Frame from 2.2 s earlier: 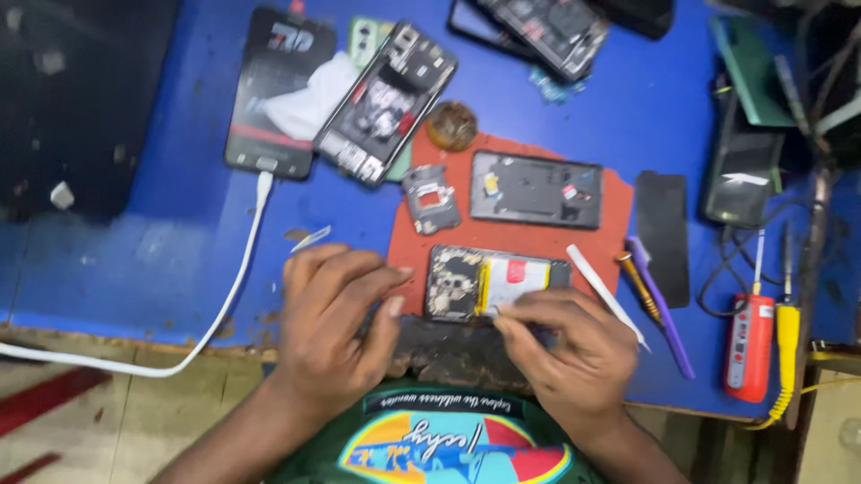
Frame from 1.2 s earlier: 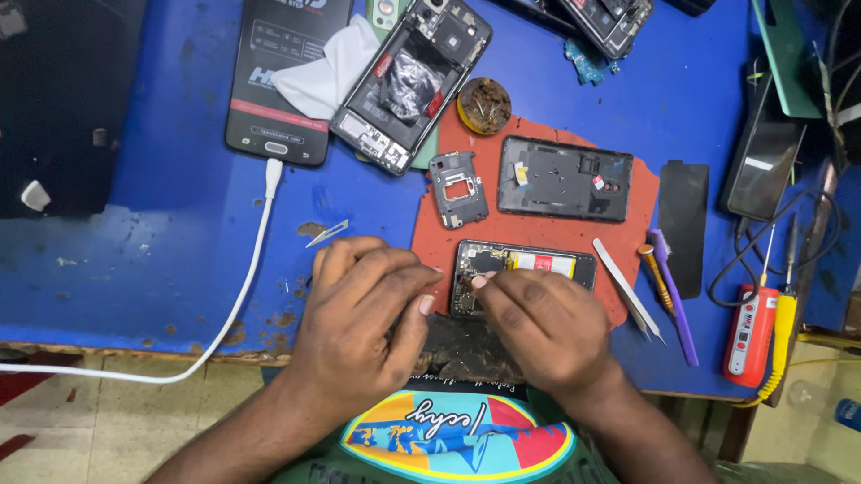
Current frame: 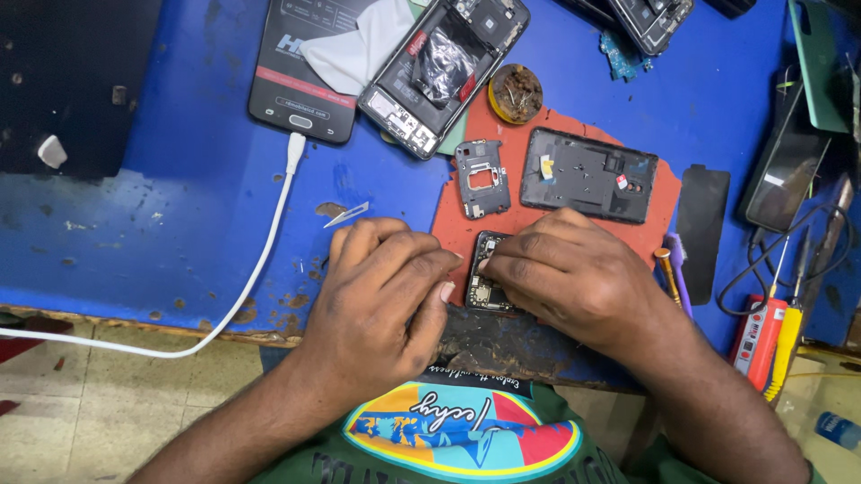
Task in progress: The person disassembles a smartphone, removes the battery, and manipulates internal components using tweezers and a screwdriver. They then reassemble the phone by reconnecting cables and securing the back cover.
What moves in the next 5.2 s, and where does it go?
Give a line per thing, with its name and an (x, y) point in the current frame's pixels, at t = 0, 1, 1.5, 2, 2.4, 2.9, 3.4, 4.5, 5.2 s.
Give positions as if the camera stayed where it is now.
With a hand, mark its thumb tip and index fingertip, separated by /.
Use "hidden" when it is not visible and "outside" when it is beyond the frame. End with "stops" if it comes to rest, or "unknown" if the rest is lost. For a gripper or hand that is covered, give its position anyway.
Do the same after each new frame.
tiny camera module with gold flex connector: (480, 269) (479, 273) (503, 265) (526, 257) (545, 251) (541, 283) (557, 276) (559, 268) (475, 265)
left hand: (443, 289)/(453, 262) (442, 288)/(454, 260) (442, 289)/(452, 262) (443, 292)/(452, 266) (452, 299)/(457, 269) (447, 283)/(459, 263) (458, 288)/(472, 264) (453, 293)/(472, 252) (441, 323)/(458, 285)
right hand: (500, 290)/(491, 260) (492, 291)/(492, 265) (494, 295)/(488, 265) (496, 297)/(488, 266) (561, 246)/(562, 233) (563, 283)/(563, 268) (578, 273)/(582, 258) (579, 268)/(584, 254) (494, 269)/(489, 251)

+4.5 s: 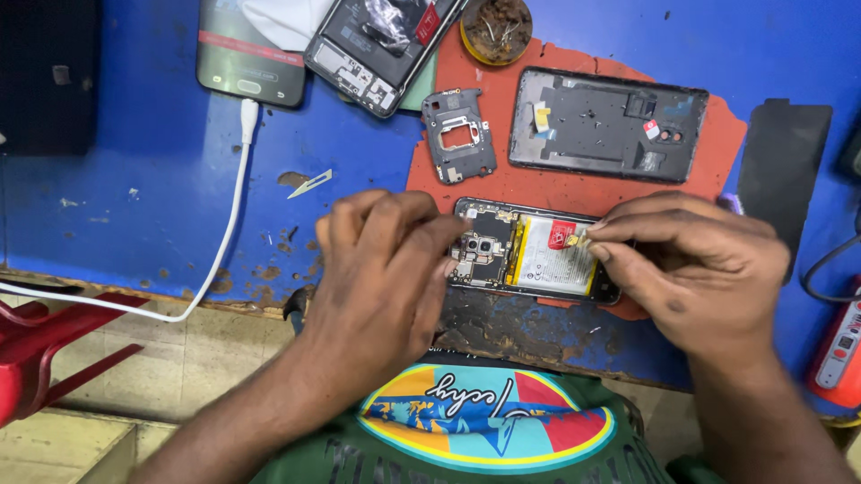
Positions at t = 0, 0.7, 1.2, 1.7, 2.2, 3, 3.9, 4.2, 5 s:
tiny camera module with gold flex connector: (576, 241) (468, 236) (457, 236) (453, 238) (453, 234) (455, 236) hidden hidden hidden
left hand: (439, 268)/(457, 222) (431, 298)/(449, 258) (434, 291)/(451, 253) (436, 294)/(450, 257) (432, 295)/(448, 257) (434, 296)/(447, 255) (434, 299)/(444, 259) stops
right hand: (601, 240)/(607, 224) (492, 241)/(484, 220) (484, 244)/(470, 222) (477, 250)/(468, 227) (497, 234)/(472, 215) (474, 240)/(469, 216) (469, 257)/(452, 229) (476, 263)/(456, 225) (478, 250)/(461, 224)

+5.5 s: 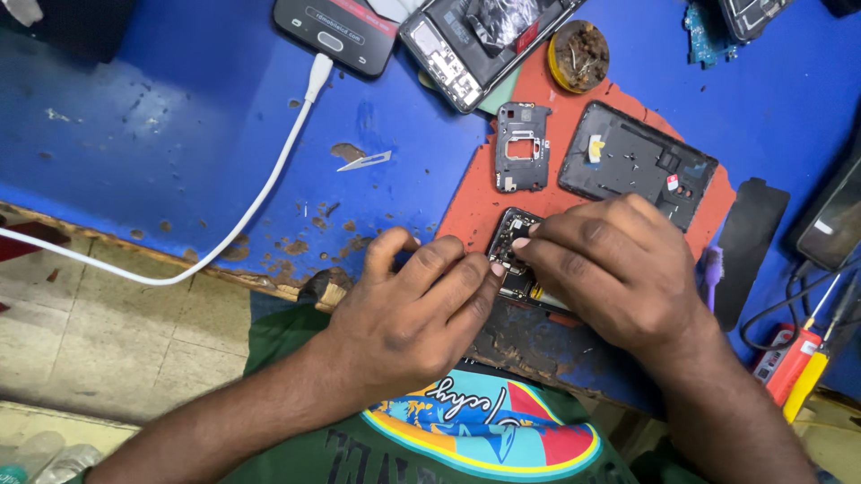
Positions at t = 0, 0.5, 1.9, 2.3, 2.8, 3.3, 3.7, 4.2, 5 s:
right hand: (527, 266)/(528, 240) (532, 275)/(510, 253) (538, 278)/(496, 236) (529, 274)/(512, 248) (527, 250)/(528, 237) (534, 257)/(518, 234) (545, 273)/(516, 241) (539, 268)/(520, 246) (542, 282)/(505, 235)

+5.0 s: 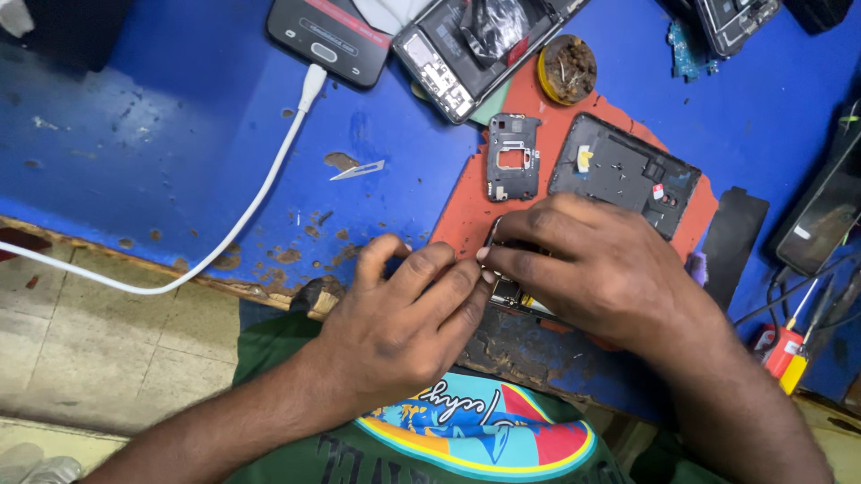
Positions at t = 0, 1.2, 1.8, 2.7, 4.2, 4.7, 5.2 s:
opened smartphone with yellow-edged battery: (525, 289) (590, 312) (666, 333) (581, 403) (578, 375) (595, 403) (600, 408)
silver tweezers: hidden hidden (724, 316) (641, 307) (648, 458) (696, 383) (704, 384)
left hand: (466, 318)/(476, 286) (468, 316)/(490, 288) (531, 318)/(526, 189) (489, 264)/(552, 284) (521, 325)/(532, 295) (532, 336)/(549, 296) (506, 283)/(558, 296)
right hand: (532, 294)/(495, 248) (543, 348)/(591, 246) (559, 346)/(665, 249) (642, 340)/(676, 309) (571, 395)/(616, 400) (652, 373)/(672, 354) (645, 370)/(683, 361)

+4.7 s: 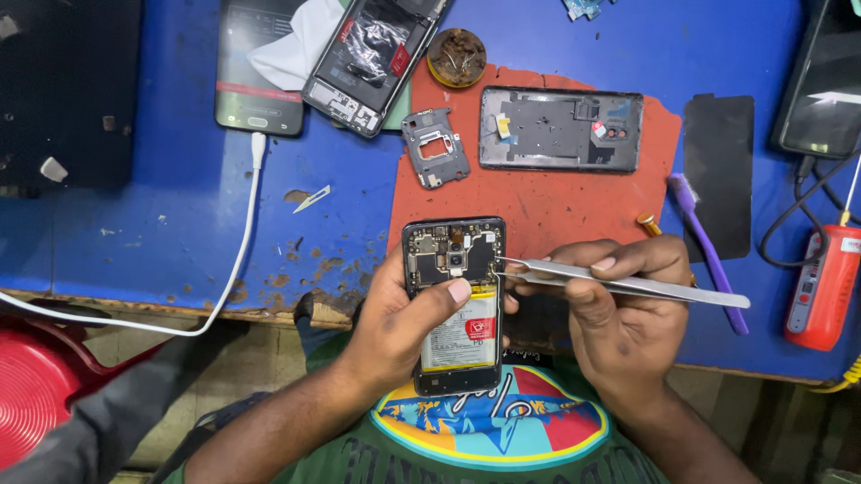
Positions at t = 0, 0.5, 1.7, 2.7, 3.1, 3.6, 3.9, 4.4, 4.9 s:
opened smartphone with yellow-edged battery: (457, 307) (457, 304) (465, 311) (472, 334) (470, 338) (462, 338) stops
silver tweezers: (626, 285) (640, 285) (640, 297) (686, 279) (524, 362) (503, 359) (504, 350) (509, 342) (493, 347)
left hand: (460, 284)/(483, 250) (411, 243)/(485, 247) (412, 246)/(494, 257) (456, 270)/(502, 283) (444, 266)/(502, 261) stops
right hand: (583, 289)/(613, 268) (584, 290)/(629, 273) (569, 294)/(617, 278) (655, 287)/(651, 281) (497, 305)/(515, 272) (497, 297)/(499, 269) (496, 294)/(494, 266) (496, 278)/(504, 262) (493, 281)/(500, 270)

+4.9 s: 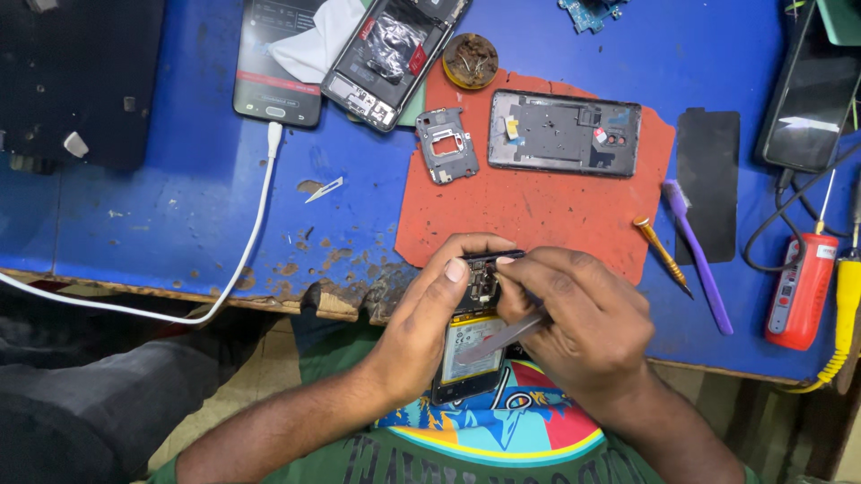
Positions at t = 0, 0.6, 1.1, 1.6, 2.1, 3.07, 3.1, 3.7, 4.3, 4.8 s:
opened smartphone with yellow-edged battery: (474, 327) (472, 326) (473, 326) (469, 329) (470, 322) (512, 259) (518, 258) (525, 240) stops
silver tweezers: (509, 335) (498, 334) (497, 340) (506, 339) (579, 256) (579, 304) (585, 303) (602, 310) (537, 333) (483, 325)
left hand: (457, 259)/(509, 255) (453, 263)/(500, 250) (455, 262)/(505, 254) (455, 264)/(502, 255) (495, 297)/(493, 251) (434, 255)/(412, 165) (430, 252)/(408, 167) (477, 280)/(483, 243) (480, 272)/(466, 192) (465, 273)/(455, 177)
right hand: (507, 274)/(515, 261) (505, 282)/(509, 251) (515, 301)/(508, 264) (505, 306)/(502, 269) (512, 280)/(512, 256) (539, 316)/(539, 235) (549, 315)/(546, 234) (563, 264)/(563, 238) (525, 291)/(506, 259) (487, 300)/(465, 257)

